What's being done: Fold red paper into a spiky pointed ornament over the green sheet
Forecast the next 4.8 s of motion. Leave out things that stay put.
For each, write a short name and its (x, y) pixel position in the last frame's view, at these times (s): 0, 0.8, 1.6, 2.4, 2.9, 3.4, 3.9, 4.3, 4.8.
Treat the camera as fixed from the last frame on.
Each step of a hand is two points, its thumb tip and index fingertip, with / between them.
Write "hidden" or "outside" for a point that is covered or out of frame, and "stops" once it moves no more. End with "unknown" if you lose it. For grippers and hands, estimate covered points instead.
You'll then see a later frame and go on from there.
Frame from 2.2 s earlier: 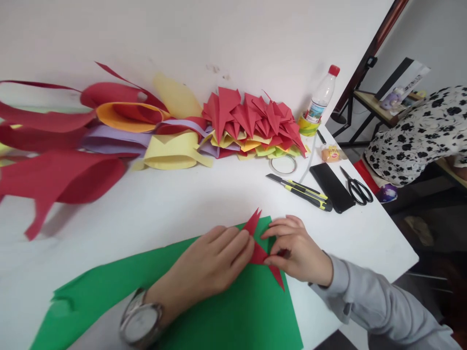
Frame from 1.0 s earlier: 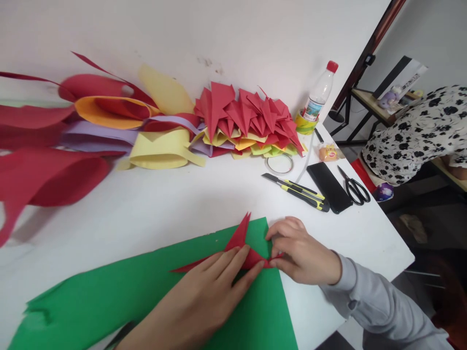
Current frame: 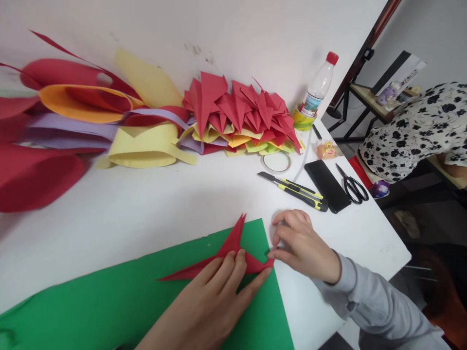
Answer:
left hand: (238, 293)/(268, 268) (239, 294)/(268, 265) (250, 293)/(263, 265) (230, 318)/(251, 269) (210, 260)/(224, 247) (213, 258)/(218, 273) (215, 262)/(224, 265) (210, 270)/(240, 262) (226, 297)/(250, 272)
right hand: (268, 256)/(276, 248) (272, 253)/(277, 241) (262, 262)/(264, 264) (250, 273)/(251, 274) (251, 270)/(253, 269) (258, 254)/(255, 250) (264, 254)/(261, 250) (262, 251)/(263, 249) (266, 247)/(246, 246)

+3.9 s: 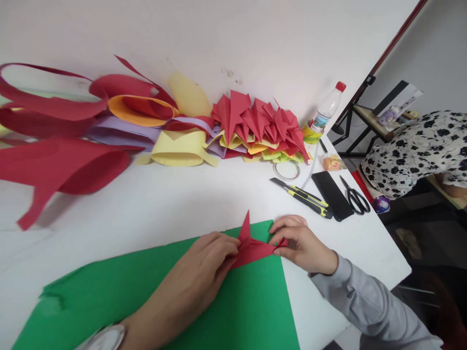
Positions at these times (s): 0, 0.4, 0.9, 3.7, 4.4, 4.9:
red spiky origami ornament: (250, 250) (251, 250) (248, 249) (243, 257) (251, 256) (254, 255)
left hand: (232, 254)/(239, 258) (227, 262)/(253, 257) (237, 290)/(259, 270) (204, 311)/(226, 279) (240, 261)/(244, 252) (245, 259)/(256, 256)
right hand: (272, 254)/(270, 249) (270, 251)/(272, 249) (275, 247)/(258, 244) (260, 270)/(248, 268) (253, 261)/(258, 251) (254, 261)/(264, 254)

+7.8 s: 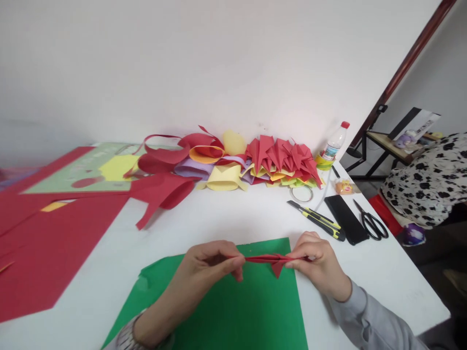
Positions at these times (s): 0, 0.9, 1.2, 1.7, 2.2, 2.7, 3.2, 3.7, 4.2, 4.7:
red spiky origami ornament: (274, 261) (262, 272) (253, 253) (246, 250) (249, 258) stops
left hand: (246, 259)/(241, 269) (268, 278)/(273, 269) (263, 261)/(256, 259) (255, 258)/(248, 247) (258, 263)/(255, 250) (257, 263)/(254, 257) (258, 265)/(252, 262) (257, 264)/(252, 256) (258, 262)/(253, 256) (260, 264)/(251, 261)
right hand: (285, 263)/(286, 263) (268, 280)/(270, 263) (291, 264)/(289, 245) (285, 260)/(281, 250) (286, 255)/(287, 252) (296, 247)/(285, 254) (286, 258)/(285, 253) (284, 262)/(283, 254) (283, 262)/(284, 253) (285, 258)/(285, 253)

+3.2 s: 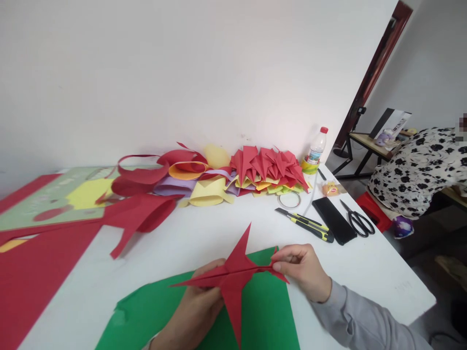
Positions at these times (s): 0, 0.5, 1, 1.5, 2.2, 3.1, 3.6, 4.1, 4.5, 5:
red spiky origami ornament: (233, 273) (233, 272) (234, 271) (233, 272) (233, 267) (232, 264) (233, 268) (234, 271) (234, 275) (226, 281)
red spiky origami ornament: hidden hidden hidden hidden hidden hidden (285, 163) (282, 204) (290, 222) (286, 242)
left hand: (242, 279)/(238, 277) (241, 278)/(237, 271) (241, 277)/(238, 271) (244, 278)/(235, 277) (248, 278)/(243, 265) (234, 272)/(239, 261) unknown
right hand: (272, 268)/(272, 263) (270, 272)/(270, 264) (270, 272)/(271, 263) (271, 268)/(272, 263) (268, 273)/(269, 269) (285, 179)/(283, 179) (282, 159)/(286, 157) (274, 223)/(273, 219) (279, 232)/(275, 227) (264, 245)/(264, 238)

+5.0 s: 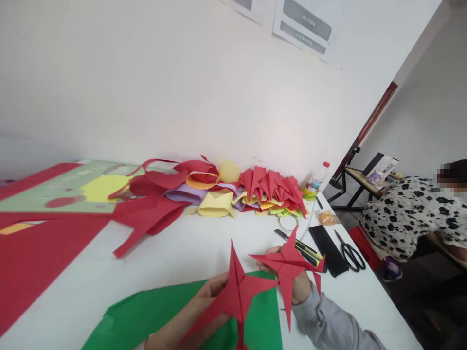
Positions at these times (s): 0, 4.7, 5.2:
red spiky origami ornament: (236, 292) (232, 275) (231, 276)
red spiky origami ornament: (288, 263) (267, 270) (265, 275)
left hand: (246, 306)/(248, 286) (244, 286)/(242, 272) unknown
right hand: (269, 263)/(268, 257) (256, 271)/(255, 283) (259, 276)/(263, 286)

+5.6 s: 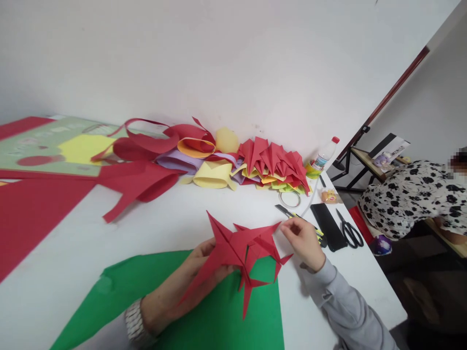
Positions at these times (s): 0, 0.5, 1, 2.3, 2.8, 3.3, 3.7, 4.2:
red spiky origami ornament: (228, 248) (228, 247) (228, 245) (223, 245) (228, 248) (232, 252) (235, 254) (240, 245)
right hand: (281, 229)/(280, 232) (253, 278)/(257, 276) (251, 289)/(256, 269) (261, 253)/(257, 260) (292, 234)/(293, 233) (278, 261)/(276, 262) (283, 249)/(281, 253) (281, 251)/(275, 250)

